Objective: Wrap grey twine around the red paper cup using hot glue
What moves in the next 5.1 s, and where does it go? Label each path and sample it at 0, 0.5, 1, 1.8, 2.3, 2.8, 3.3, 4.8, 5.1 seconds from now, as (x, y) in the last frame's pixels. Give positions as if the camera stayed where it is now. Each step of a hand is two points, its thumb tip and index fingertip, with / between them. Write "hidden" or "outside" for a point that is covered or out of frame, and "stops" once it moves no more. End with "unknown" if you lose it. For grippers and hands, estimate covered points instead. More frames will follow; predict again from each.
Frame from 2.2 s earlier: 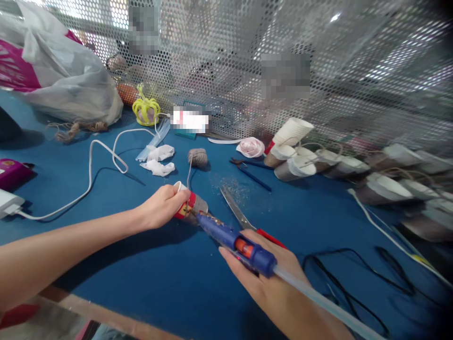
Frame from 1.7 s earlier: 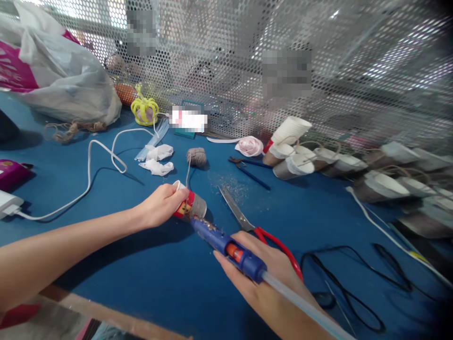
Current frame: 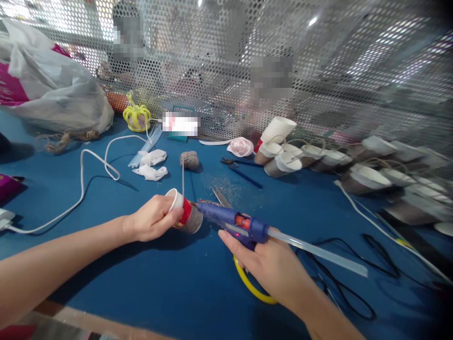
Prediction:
red paper cup partly wrapped in twine: (186, 213) (185, 214) (182, 209) (182, 208) (187, 214) (189, 220) (194, 239) (203, 256) (202, 256)
blue hot glue gun: (236, 224) (236, 226) (229, 237) (275, 182) (256, 189) (260, 198) stops
ball of grey twine: (189, 160) (189, 160) (189, 160) (189, 160) (189, 160) (193, 165) (201, 177) (205, 175) (204, 175)
left hand: (182, 208)/(174, 224) (182, 207)/(171, 223) (180, 196)/(182, 214) (179, 195)/(177, 215) (183, 206)/(178, 222) (187, 204)/(184, 221) (197, 219)/(195, 231) (192, 259)/(178, 273) (189, 264)/(181, 279)
right hand: (225, 229)/(224, 230) (224, 233)/(223, 228) (221, 241)/(222, 250) (264, 188)/(263, 199) (238, 184)/(235, 190) (207, 183)/(206, 187) (233, 189)/(232, 202) (209, 201)/(210, 215) (203, 206)/(206, 221)

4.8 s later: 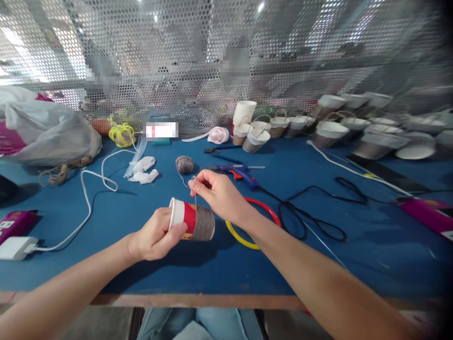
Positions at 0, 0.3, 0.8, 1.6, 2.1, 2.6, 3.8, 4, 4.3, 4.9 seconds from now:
red paper cup partly wrapped in twine: (193, 221) (192, 221) (192, 223) (177, 195) (172, 203) (173, 211) (180, 207) (180, 207) (178, 206) (178, 210)
blue hot glue gun: (239, 173) (239, 173) (239, 173) (239, 173) (239, 173) (239, 173) (235, 172) (236, 169) (230, 167) (222, 203)
left hand: (184, 224)/(178, 239) (183, 229)/(180, 242) (182, 222)/(181, 236) (180, 207)/(182, 194) (163, 180)/(173, 192) (174, 188)/(179, 199) (176, 199)/(175, 211) (176, 200)/(175, 212) (174, 195)/(175, 206) (175, 191)/(174, 206)
right hand: (190, 181)/(194, 193) (186, 187)/(192, 198) (184, 193)/(191, 202) (181, 195)/(183, 187) (181, 219)/(174, 193) (187, 219)/(171, 211) (236, 168)/(238, 168) (234, 172)/(236, 165) (223, 178)/(224, 179) (210, 216)/(222, 221)

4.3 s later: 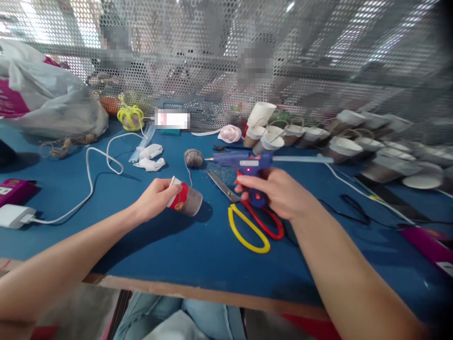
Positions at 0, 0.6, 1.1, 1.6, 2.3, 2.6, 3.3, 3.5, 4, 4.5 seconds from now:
blue hot glue gun: (246, 167) (231, 202) (226, 210) (222, 216) (222, 216) (224, 217) (225, 217) (226, 214) stops
right hand: (237, 177)/(238, 178) (221, 214)/(230, 221) (222, 219)/(222, 219) (218, 223)/(218, 221) (219, 224)/(219, 221) (219, 223)/(219, 220) (221, 223)/(221, 224) (221, 222)/(222, 223) stops

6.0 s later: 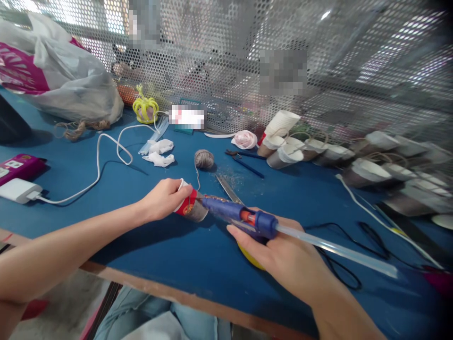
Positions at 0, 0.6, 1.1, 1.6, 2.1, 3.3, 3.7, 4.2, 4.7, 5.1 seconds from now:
blue hot glue gun: (242, 216) (235, 226) (242, 220) (248, 209) (248, 207) (249, 213) (242, 219) (237, 224) (233, 228) (238, 221)
right hand: (233, 227)/(235, 228) (229, 233)/(227, 229) (233, 226)/(234, 230) (236, 215)/(242, 229) (237, 218)/(239, 228) (237, 221)/(238, 229) (236, 228)/(231, 229) (229, 230)/(229, 225) stops

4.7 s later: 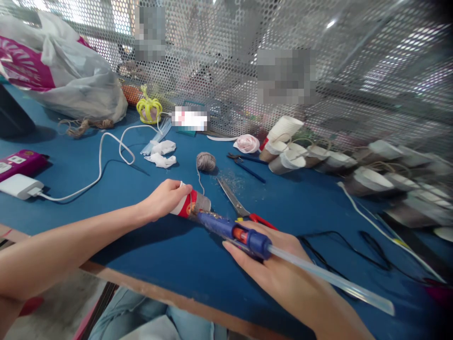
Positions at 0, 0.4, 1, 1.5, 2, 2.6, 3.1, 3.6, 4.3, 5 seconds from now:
red paper cup partly wrapped in twine: (191, 203) (192, 204) (195, 208) (196, 210) (192, 207) (190, 203) (196, 202) (198, 203) (204, 216) (198, 216)
blue hot glue gun: (234, 232) (240, 226) (248, 214) (251, 212) (247, 221) (236, 230) (282, 178) (271, 189) (281, 192) (281, 192)
left hand: (193, 185)/(186, 199) (194, 186)/(188, 200) (196, 192)/(192, 205) (197, 193)/(193, 207) (196, 191)/(194, 204) (194, 187)/(190, 199) (194, 188)/(190, 201) (196, 192)/(188, 207) (200, 208)/(191, 225) (203, 195)/(193, 210)
right hand: (229, 237)/(227, 233) (232, 237)/(232, 237) (237, 222)/(244, 237) (237, 221)/(249, 242) (234, 230)/(236, 234) (229, 238)/(230, 238) (270, 181)/(267, 184) (266, 183)/(262, 181) (204, 186)/(198, 186) (223, 175)/(225, 185)

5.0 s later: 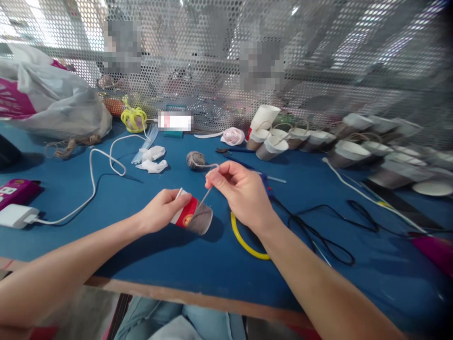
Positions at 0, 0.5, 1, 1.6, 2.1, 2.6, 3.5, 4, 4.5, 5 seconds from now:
red paper cup partly wrapped in twine: (193, 214) (198, 219) (200, 217) (200, 217) (199, 217) (187, 199) (183, 201) (185, 198) (185, 201) (181, 200)
blue hot glue gun: (264, 180) (264, 180) (264, 180) (264, 180) (264, 180) (264, 180) (264, 180) (264, 180) (256, 165) (237, 180)
left hand: (195, 194)/(188, 210) (197, 200)/(189, 216) (193, 204)/(183, 222) (192, 208)/(183, 228) (191, 206)/(188, 228) (181, 180)/(183, 194) (188, 184)/(185, 195) (185, 185)/(184, 199) (183, 186)/(181, 202) (182, 183)/(176, 199)
right hand: (207, 172)/(211, 181) (206, 172)/(209, 181) (201, 178)/(204, 188) (197, 184)/(200, 195) (194, 187)/(201, 197) (207, 170)/(199, 185) (193, 215)/(192, 191) (256, 165)/(258, 171) (256, 176)/(259, 170) (231, 200)/(227, 197)

